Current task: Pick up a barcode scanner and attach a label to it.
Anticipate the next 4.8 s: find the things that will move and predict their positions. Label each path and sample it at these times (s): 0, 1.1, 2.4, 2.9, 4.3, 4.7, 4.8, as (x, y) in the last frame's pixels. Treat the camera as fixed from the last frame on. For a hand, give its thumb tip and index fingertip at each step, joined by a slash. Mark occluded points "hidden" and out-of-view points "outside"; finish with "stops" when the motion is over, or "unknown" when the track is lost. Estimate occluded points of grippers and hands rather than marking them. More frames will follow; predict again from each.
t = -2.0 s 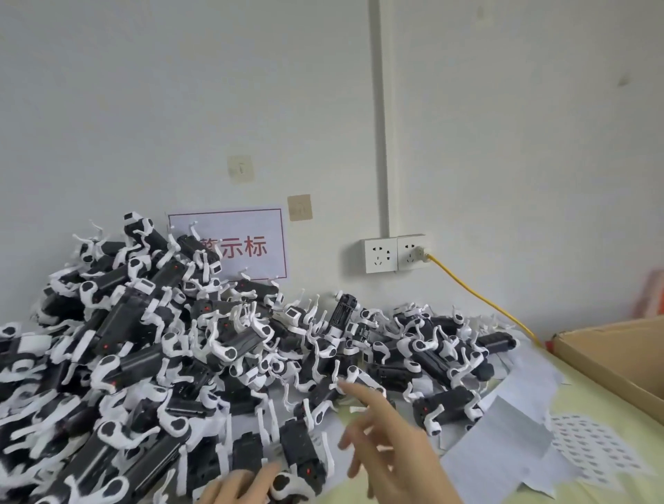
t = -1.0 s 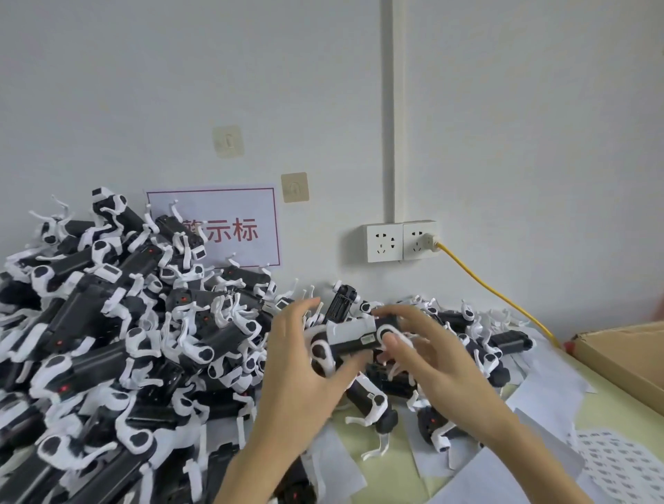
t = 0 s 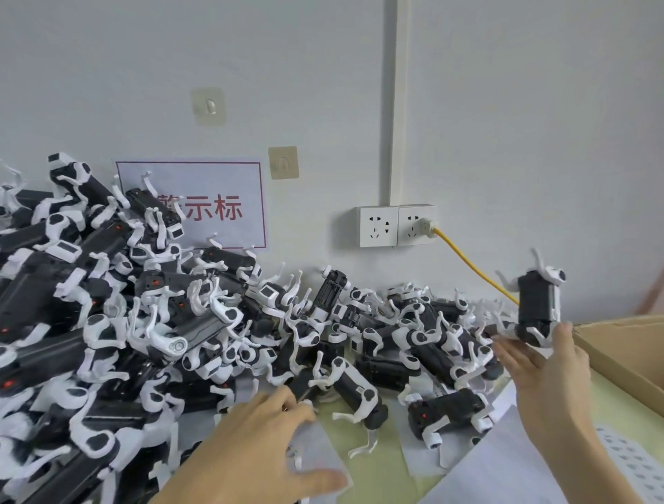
black and white robot dog toy: hidden (318, 354) (341, 348) (343, 341) (364, 386) (322, 339) (324, 338)
left hand: (347, 478)/(321, 419) (260, 326)/(305, 328) (311, 336)/(303, 334) (321, 348)/(317, 335) (366, 412)/(363, 376) (339, 362)/(335, 370) (334, 355)/(330, 358)
right hand: (562, 320)/(544, 327) (338, 368)/(336, 320) (395, 333)/(366, 318) (373, 345)/(365, 317) (364, 356)/(365, 330) (335, 390)/(338, 343) (341, 382)/(345, 340)

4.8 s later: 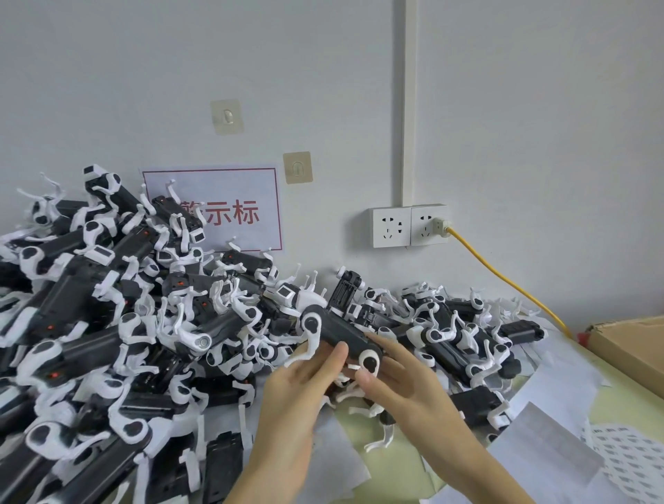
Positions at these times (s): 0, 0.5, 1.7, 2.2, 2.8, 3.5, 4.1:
black and white robot dog toy: (340, 334) (341, 342) (299, 325) (291, 335) (286, 342) (275, 335) (293, 341)
white label sticker sheet: (331, 462) (331, 462) (331, 462) (278, 479) (274, 483) (266, 453) (295, 449)
left hand: (350, 350)/(346, 354) (318, 329)/(308, 327) (267, 324)/(272, 310) (248, 328)/(271, 302) (248, 330)/(272, 314) (238, 328)/(255, 308) (267, 333)/(277, 320)
right hand: (357, 376)/(360, 336) (374, 362)/(362, 341) (369, 363)/(345, 358) (315, 503)/(297, 493) (300, 463)/(289, 466) (314, 406)/(288, 405) (375, 370)/(353, 371)

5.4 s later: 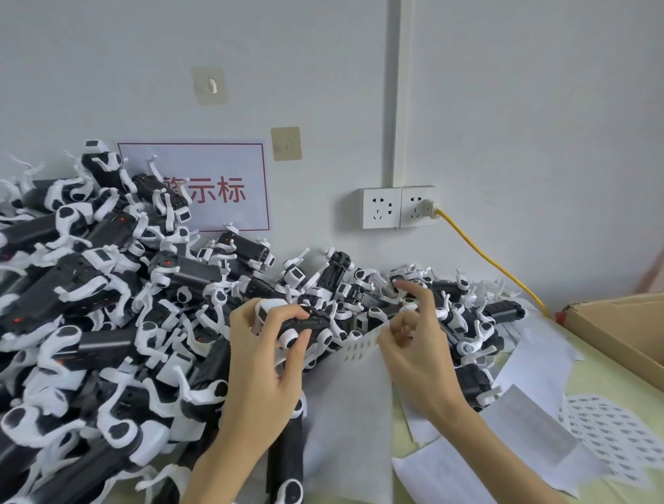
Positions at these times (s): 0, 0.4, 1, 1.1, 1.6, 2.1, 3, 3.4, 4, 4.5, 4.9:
black and white robot dog toy: (298, 325) (298, 330) (267, 285) (270, 283) (266, 282) (305, 310) (309, 324) (288, 314) (306, 320) (307, 320) (299, 320)
white label sticker sheet: (348, 416) (394, 347) (428, 374) (416, 370) (442, 180) (410, 317) (404, 330) (393, 329) (396, 332) stops
left hand: (306, 334)/(308, 317) (321, 347)/(327, 339) (287, 302)/(299, 284) (290, 300)/(297, 276) (312, 301)/(279, 261) (352, 339)/(344, 317) (337, 339)/(344, 347) (317, 328)/(323, 336) (341, 339)/(341, 351) (340, 336)/(342, 349) (328, 331)/(327, 347)
right hand: (386, 328)/(393, 286) (435, 265)/(448, 245) (415, 272)/(394, 261) (406, 279)/(394, 262) (494, 151)/(506, 126) (380, 326)/(370, 309) (357, 349)/(354, 335) (367, 337)/(367, 324) (365, 341)/(361, 333) (367, 340)/(357, 339) (365, 347)/(356, 338)

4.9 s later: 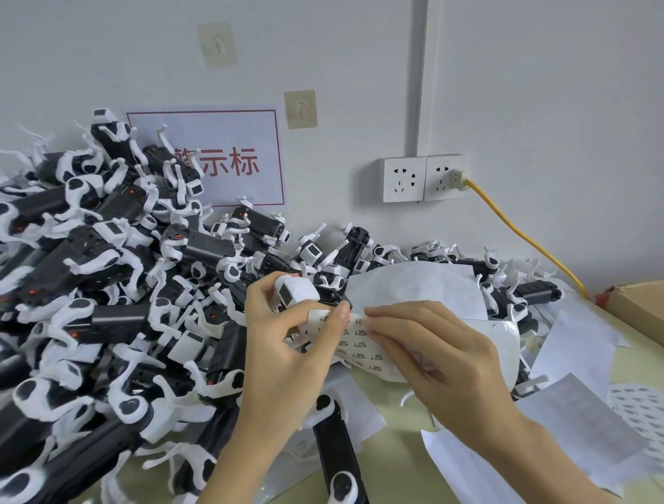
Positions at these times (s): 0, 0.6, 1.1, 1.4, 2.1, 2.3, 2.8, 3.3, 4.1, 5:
left hand: (344, 309)/(343, 326) (349, 303)/(346, 324) (345, 306)/(346, 323) (349, 309)/(350, 325) (347, 311)/(351, 327) (349, 314)/(346, 332) (365, 341)/(354, 324) (352, 337)/(348, 324) (356, 315)/(347, 333) (351, 299)/(346, 321)
right hand: (385, 327)/(375, 317) (379, 328)/(371, 313) (385, 327)/(371, 313) (375, 332)/(367, 314) (387, 326)/(373, 318) (377, 333)/(367, 312) (377, 333)/(365, 330) (379, 332)/(365, 314) (388, 331)/(365, 327) (388, 326)/(370, 322)

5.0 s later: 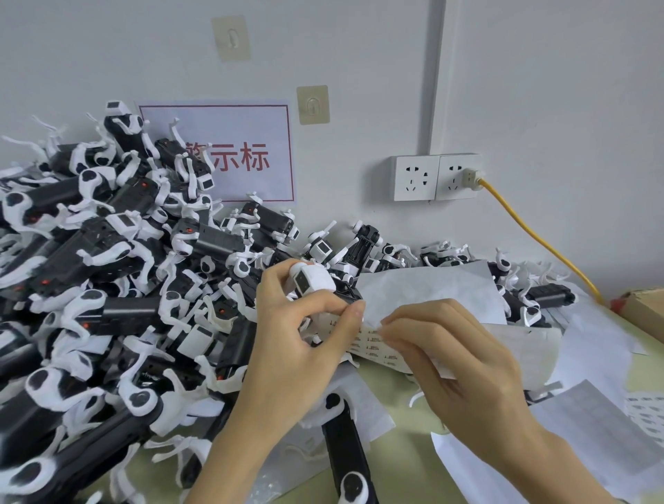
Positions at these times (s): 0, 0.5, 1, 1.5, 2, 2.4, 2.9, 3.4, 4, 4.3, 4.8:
black and white robot dog toy: (326, 286) (323, 284) (323, 286) (307, 263) (352, 278) (348, 296) (348, 296) (357, 295) (361, 340) (381, 341) (378, 347)
white label sticker sheet: (439, 317) (433, 317) (436, 317) (439, 360) stops
small white label: hidden hidden hidden (431, 287) (435, 277) (417, 291) (406, 306) (408, 313) (387, 327) (395, 312) (392, 318)
left hand: (366, 297)/(360, 320) (365, 301)/(365, 320) (364, 308)/(362, 322) (289, 265)/(272, 215) (343, 283)/(329, 260) (338, 295)/(321, 302) (350, 306)/(333, 295) (364, 296)/(351, 316) (353, 309)/(363, 284) (383, 321)/(381, 319) (386, 327)/(378, 319)
right hand: (403, 326)/(384, 322) (388, 334)/(375, 313) (394, 330)/(382, 333) (433, 295)/(419, 282) (452, 284)/(434, 287) (430, 295)/(416, 292) (415, 312)/(439, 264) (410, 313)/(428, 282) (406, 326)/(412, 272) (412, 316)/(413, 286) (409, 321)/(408, 299)

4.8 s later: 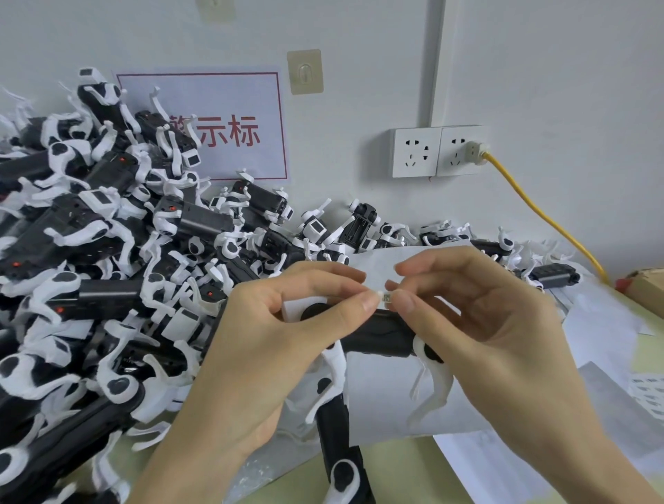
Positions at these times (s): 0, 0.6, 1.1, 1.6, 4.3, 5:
black and white robot dog toy: (368, 330) (368, 332) (368, 335) (358, 322) (388, 352) (374, 328)
small white label: (385, 298) (384, 297) (390, 298) (397, 298) (405, 327) (407, 298)
left hand: (377, 309)/(369, 300) (365, 303)/(364, 299) (362, 295)/(371, 300) (377, 303)/(358, 289) (397, 305)/(389, 300) (387, 295)/(370, 291)
right hand: (404, 301)/(403, 278) (405, 298)/(396, 298) (393, 298)/(400, 316) (413, 299)/(409, 319) (417, 335)/(399, 336) (419, 308)/(418, 321)

